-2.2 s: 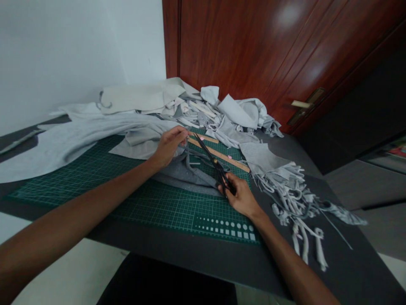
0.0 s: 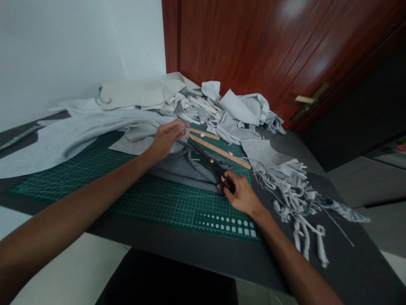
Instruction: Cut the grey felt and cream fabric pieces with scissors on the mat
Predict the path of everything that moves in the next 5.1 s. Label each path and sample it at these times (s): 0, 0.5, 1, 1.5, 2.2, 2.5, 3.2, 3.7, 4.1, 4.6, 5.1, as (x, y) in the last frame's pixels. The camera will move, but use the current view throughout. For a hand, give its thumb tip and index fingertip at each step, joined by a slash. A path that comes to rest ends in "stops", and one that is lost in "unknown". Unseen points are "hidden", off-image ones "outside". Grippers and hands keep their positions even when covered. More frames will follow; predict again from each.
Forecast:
black tailor's scissors: (214, 164) (213, 163) (213, 163) (214, 163) (215, 162) (215, 161) (223, 158) (224, 158) (230, 156) (230, 159) (230, 161)
dark grey felt piece: (186, 168) (186, 167) (186, 167) (186, 167) (186, 168) (187, 168) (187, 171) (186, 169) (192, 169) (195, 173) (196, 170)
left hand: (185, 126)/(185, 133) (189, 131)/(189, 138) (188, 128)/(184, 138) (190, 132)/(187, 141) (189, 131)/(187, 140) (188, 127)/(188, 132) (193, 154)/(194, 153) (189, 148)/(190, 149) (192, 145)/(188, 152) (191, 166)/(192, 164) (187, 148)/(191, 150)
right hand: (222, 187)/(223, 185) (221, 187)/(223, 186) (222, 186)/(224, 186) (222, 186)/(223, 185) (224, 184)/(225, 184) (224, 183)/(224, 184) (222, 182)/(226, 180) (226, 180)/(230, 179) (229, 177)/(232, 176) (232, 179)/(234, 178) (234, 181)/(236, 180)

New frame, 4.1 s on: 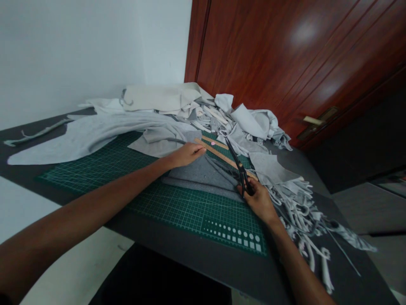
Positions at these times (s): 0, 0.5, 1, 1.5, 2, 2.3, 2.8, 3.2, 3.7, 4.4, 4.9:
black tailor's scissors: (240, 167) (240, 169) (239, 171) (244, 173) (239, 173) (250, 166) (239, 169) (238, 168) (239, 171) (240, 186) (239, 183)
dark grey felt piece: (202, 175) (205, 179) (206, 176) (209, 177) (209, 180) (207, 181) (205, 182) (206, 184) stops
left hand: (205, 152)/(200, 158) (202, 172)/(203, 170) (200, 154)/(204, 156) (200, 155)/(206, 153) (206, 166)/(212, 164) (211, 163)/(210, 165) (212, 159)/(208, 164) (210, 166)/(211, 165) (212, 162)/(207, 167) (213, 164)/(209, 165) (213, 164)/(210, 165)
right hand: (238, 187)/(241, 186) (240, 189)/(242, 188) (242, 192)/(243, 190) (246, 190)/(248, 190) (245, 191)/(247, 191) (250, 184)/(253, 184) (239, 188)/(239, 185) (237, 190)/(238, 186) (241, 192)/(243, 189) (249, 208)/(255, 203) (247, 206)/(251, 200)

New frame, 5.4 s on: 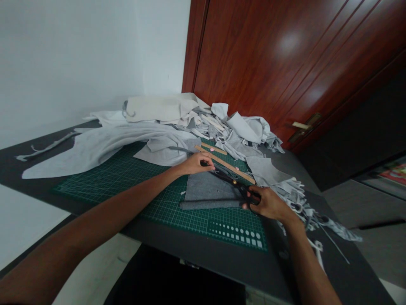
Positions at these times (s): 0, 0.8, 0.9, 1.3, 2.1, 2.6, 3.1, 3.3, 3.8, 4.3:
left hand: (215, 169)/(212, 170) (216, 171)/(214, 171) (216, 171)/(214, 171) (211, 179)/(212, 170) (207, 170)/(206, 171) (207, 171)/(205, 171) (207, 175)/(208, 172) (208, 173)/(208, 173) stops

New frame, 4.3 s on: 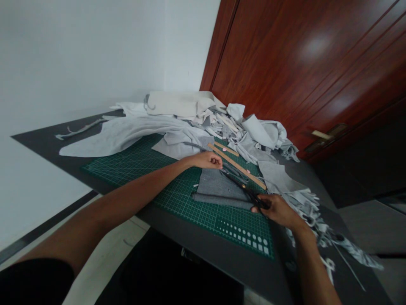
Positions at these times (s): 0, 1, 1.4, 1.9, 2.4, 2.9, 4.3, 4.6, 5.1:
black tailor's scissors: (246, 188) (243, 186) (239, 183) (237, 181) (236, 180) (237, 179) (237, 181) (236, 179) (232, 175)
left hand: (222, 170)/(219, 170) (222, 169)/(219, 169) (222, 170)/(220, 170) (221, 169)/(218, 168) (209, 169)/(215, 164) (213, 166)/(213, 162) (214, 167)/(213, 167) stops
right hand: (252, 209)/(262, 211) (249, 207)/(255, 206) (245, 203)/(251, 202) (244, 202)/(250, 201) (243, 201)/(250, 200) (244, 200)/(251, 199) (245, 198)/(253, 198) (244, 198)/(252, 197) (239, 195)/(247, 192)

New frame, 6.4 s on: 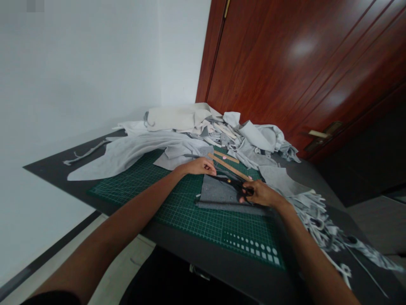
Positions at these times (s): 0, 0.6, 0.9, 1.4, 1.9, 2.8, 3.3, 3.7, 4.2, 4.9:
black tailor's scissors: (231, 181) (229, 181) (228, 180) (228, 180) (241, 182) (292, 175) (302, 174) (299, 173) (300, 176) (274, 171)
dark grey felt piece: (221, 193) (220, 193) (219, 193) (219, 193) (220, 194) (224, 194) (222, 188) (222, 188) (213, 181) (218, 179)
left hand: (217, 176)/(216, 177) (216, 176)/(215, 176) (216, 176)/(215, 176) (216, 175)/(215, 175) (209, 150)/(206, 156) (227, 185)/(232, 182) (223, 178)/(231, 180) (224, 177)/(231, 180) (213, 168)/(215, 174) (227, 179)/(234, 173)
right hand: (241, 199)/(247, 197) (239, 198)/(246, 196) (237, 198)/(245, 196) (237, 196)/(243, 195) (248, 202)/(258, 201) (277, 184)/(273, 185) (301, 186)/(281, 187) (291, 185)/(277, 184) (279, 184)/(279, 184) (270, 187)/(275, 186)

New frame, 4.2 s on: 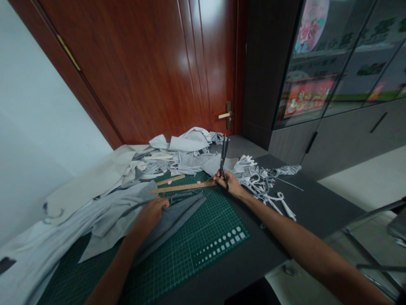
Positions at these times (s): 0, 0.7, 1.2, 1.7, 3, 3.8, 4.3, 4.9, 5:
black tailor's scissors: (223, 162) (210, 170) (201, 183) (205, 177) (200, 186) (203, 183) (212, 178) (233, 155) (234, 157)
dark grey felt piece: (170, 219) (172, 213) (173, 214) (173, 215) (161, 218) (153, 220) (160, 220) (157, 222) (157, 221)
left hand: (161, 209)/(167, 211) (179, 206)/(183, 195) (182, 207)/(184, 197) (188, 212)/(188, 199) (177, 200)/(178, 199) (167, 197)/(164, 192) (173, 202)/(177, 198) stops
right hand: (214, 179)/(217, 177) (215, 184)/(217, 179) (209, 193)/(210, 186) (210, 189)/(213, 181) (210, 196)/(210, 191) (215, 193)/(213, 188) (221, 189)/(222, 186) (238, 169)/(239, 162) (240, 171)/(241, 164)

